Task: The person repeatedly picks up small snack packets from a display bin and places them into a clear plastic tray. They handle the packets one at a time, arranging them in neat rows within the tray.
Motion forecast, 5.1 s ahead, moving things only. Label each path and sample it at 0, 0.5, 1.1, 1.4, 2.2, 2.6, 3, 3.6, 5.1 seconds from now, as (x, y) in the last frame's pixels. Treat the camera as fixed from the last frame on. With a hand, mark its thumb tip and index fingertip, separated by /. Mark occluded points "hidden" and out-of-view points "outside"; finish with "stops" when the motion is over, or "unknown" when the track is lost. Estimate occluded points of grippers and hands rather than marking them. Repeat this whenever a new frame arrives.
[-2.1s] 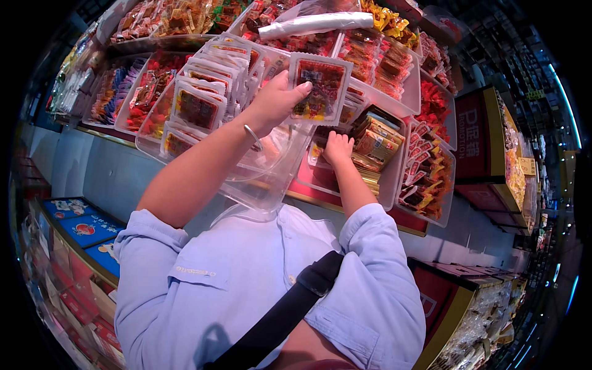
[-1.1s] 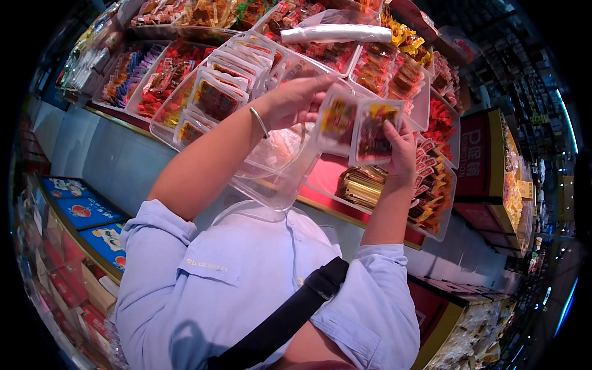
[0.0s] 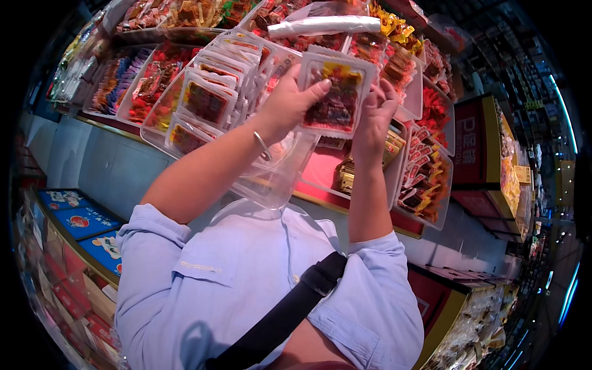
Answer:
clear red-and-yellow snack packet: (333, 94) (323, 83) (317, 79) (317, 81) hidden hidden hidden (290, 80) hidden
clear red-and-yellow snack packet: hidden (326, 137) (334, 145) (369, 116) (315, 64) (293, 69) (305, 68) (321, 89) (201, 104)
left hand: (329, 80)/(329, 70) (318, 69)/(317, 63) (312, 67)/(311, 60) (312, 69)/(311, 66) (280, 37)/(300, 38) (256, 51)/(284, 46) (264, 55)/(295, 54) (265, 57)/(288, 62) (170, 125)/(179, 109)
right hand: (375, 93)/(377, 82) (331, 140)/(334, 128) (334, 143)/(337, 134) (379, 112)/(376, 102) (333, 71)/(329, 56) (306, 72)/(323, 57) (320, 73)/(327, 64) (325, 92)/(325, 88) (206, 113)/(208, 97)

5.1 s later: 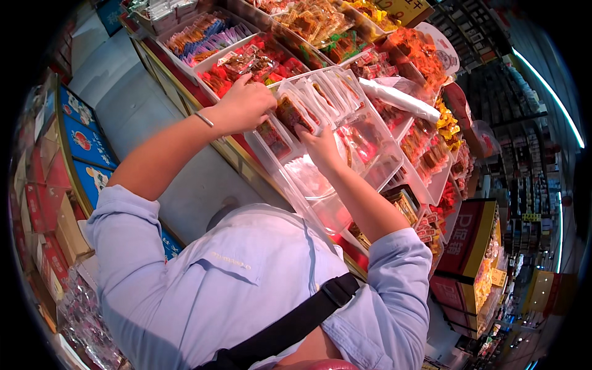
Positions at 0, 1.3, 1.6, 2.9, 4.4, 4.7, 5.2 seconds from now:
clear red-and-yellow snack packet: hidden hidden hidden (415, 190) (389, 134) (385, 138) (383, 152)
clear red-and-yellow snack packet: hidden hidden hidden hidden (401, 184) (401, 161) (418, 160)
left hand: (259, 115)/(274, 106) (342, 95)/(345, 77) (399, 147)/(402, 144) (408, 180)/(401, 162) (386, 129)/(388, 130) (392, 134)/(393, 136) (389, 138)/(389, 143)
right hand: (296, 125)/(301, 112) (383, 120)/(376, 117) (374, 174)/(374, 173) (428, 189)/(424, 179) (413, 185)/(410, 180) (416, 162)/(415, 153) (430, 168)/(436, 161)

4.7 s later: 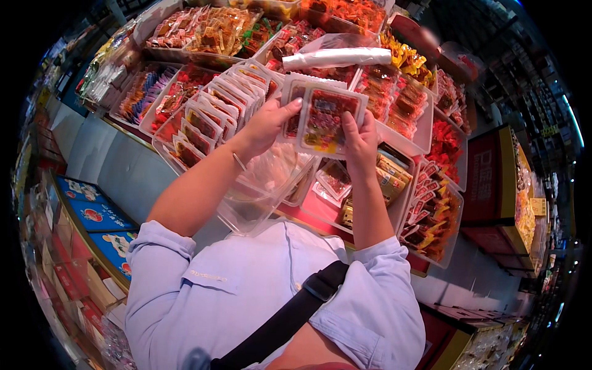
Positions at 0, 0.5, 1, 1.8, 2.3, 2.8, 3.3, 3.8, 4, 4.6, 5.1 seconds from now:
clear red-and-yellow snack packet: (298, 106) (303, 122) hidden hidden hidden hidden hidden hidden hidden hidden hidden
clear red-and-yellow snack packet: (330, 122) (346, 111) (302, 128) (303, 108) (296, 111) hidden hidden hidden hidden hidden hidden
clear red-and-yellow snack packet: (334, 178) (334, 178) (334, 178) (339, 170) (334, 125) (296, 107) (298, 110) (291, 113) (281, 114) hidden hidden
clear red-and-yellow snack packet: hidden hidden hidden hidden hidden hidden (355, 143) (332, 118) (314, 113) (291, 105) (195, 138)
left hand: (299, 99)/(311, 99) (297, 105)/(309, 109) (299, 108)/(313, 113) (294, 97)/(303, 98) (295, 94)/(302, 95) (288, 87)/(297, 92) (290, 90)/(299, 93) (295, 91)/(302, 95) (281, 84)/(297, 92) (276, 70)/(275, 61) (131, 100)/(133, 90)
right hand: (348, 115)/(346, 105) (367, 113)/(373, 101) (307, 113)/(306, 105) (338, 168)/(345, 166) (353, 116)/(343, 109) (350, 110)/(356, 110) (358, 141)/(365, 139) (348, 111)/(344, 98) (331, 105)/(331, 92) (307, 102)/(314, 83) (204, 133)/(213, 94)

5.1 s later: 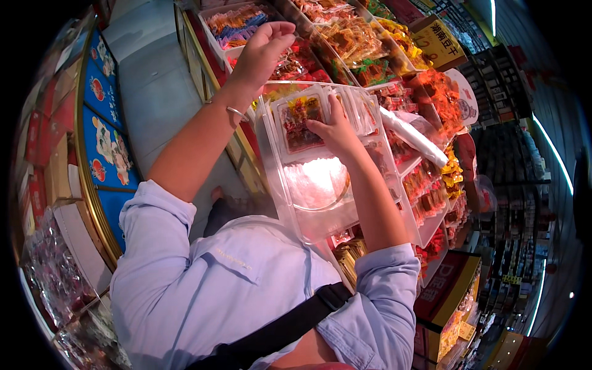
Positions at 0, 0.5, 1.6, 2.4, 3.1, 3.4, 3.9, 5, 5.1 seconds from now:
clear red-and-yellow snack packet: (302, 121) (290, 118) stops
clear red-and-yellow snack packet: hidden hidden hidden (368, 228) (401, 181) (404, 179) (402, 176) stops
clear red-and-yellow snack packet: (343, 229) (343, 229) (343, 229) (343, 229) (343, 229) (343, 229) (351, 217) (422, 226) (428, 229)
left hand: (291, 35)/(296, 28) (305, 84)/(302, 79) (413, 205)/(415, 198) (402, 185)/(404, 181) (411, 173)/(413, 166) (406, 159)/(408, 161) (404, 158)/(405, 160) (407, 161)/(409, 160) (405, 158)/(407, 156)
right hand: (307, 122)/(333, 95) (292, 112)/(309, 87) (378, 201)/(381, 203) (374, 216)/(375, 215) (380, 201)/(383, 198) (351, 213)/(364, 211) (340, 216)/(355, 211) (418, 220)/(421, 211) (423, 221)/(425, 212)

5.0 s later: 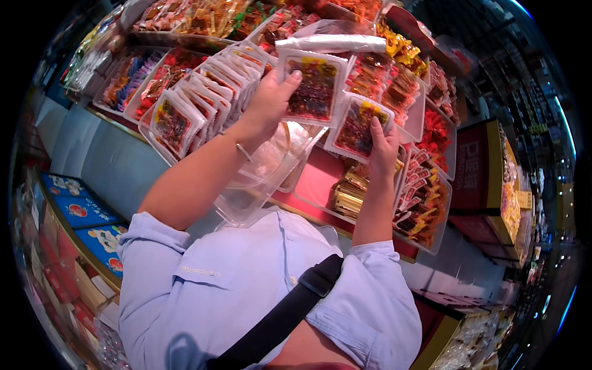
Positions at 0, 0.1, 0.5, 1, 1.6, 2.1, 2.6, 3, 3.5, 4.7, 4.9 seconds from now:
clear red-and-yellow snack packet: (360, 127) (375, 129) (364, 123) (312, 92) (311, 93) hidden hidden hidden hidden hidden hidden
clear red-and-yellow snack packet: hidden hidden hidden (346, 121) (360, 111) (322, 90) (301, 71) (229, 64) (212, 74) (213, 77) hidden
left hand: (300, 72)/(309, 68) (296, 70)/(304, 66) (302, 77)/(308, 74) (299, 70)/(305, 71) (298, 71)/(303, 73) (302, 67)/(297, 51) (234, 79)/(234, 72) (209, 105)/(207, 101) (199, 110)/(197, 106) (207, 91)/(202, 66) (205, 92)/(201, 66)
right hand: (377, 120)/(376, 108) (381, 117)/(379, 106) (381, 111)/(376, 97) (350, 109)/(360, 104) (368, 107)/(371, 108) (366, 86)/(353, 75) (303, 67)/(306, 49) (231, 58)/(238, 46) (217, 67)/(227, 54) (207, 78)/(216, 59) (257, 48)/(262, 39)

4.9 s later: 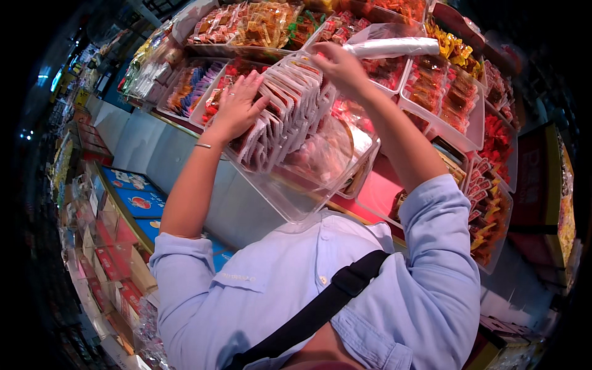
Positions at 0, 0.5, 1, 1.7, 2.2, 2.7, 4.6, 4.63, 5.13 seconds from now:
clear red-and-yellow snack packet: hidden (400, 152) (400, 152) (400, 152) (383, 179) (359, 99) (355, 83) (354, 82) (347, 80)
left hand: (267, 101)/(260, 77) (400, 137)/(404, 119) (375, 123)/(380, 116) (371, 119)/(375, 114) (374, 118)/(378, 111) (369, 100)/(376, 95) (368, 93)/(372, 83) (367, 93)/(371, 82) (350, 75)/(353, 70)
right hand: (311, 57)/(315, 48) (419, 138)/(424, 132) (402, 141)/(405, 134) (393, 157)/(393, 150) (390, 163)/(398, 154) (407, 101)/(395, 98) (382, 91)/(384, 85) (382, 92)/(384, 87) (395, 149)/(401, 143)

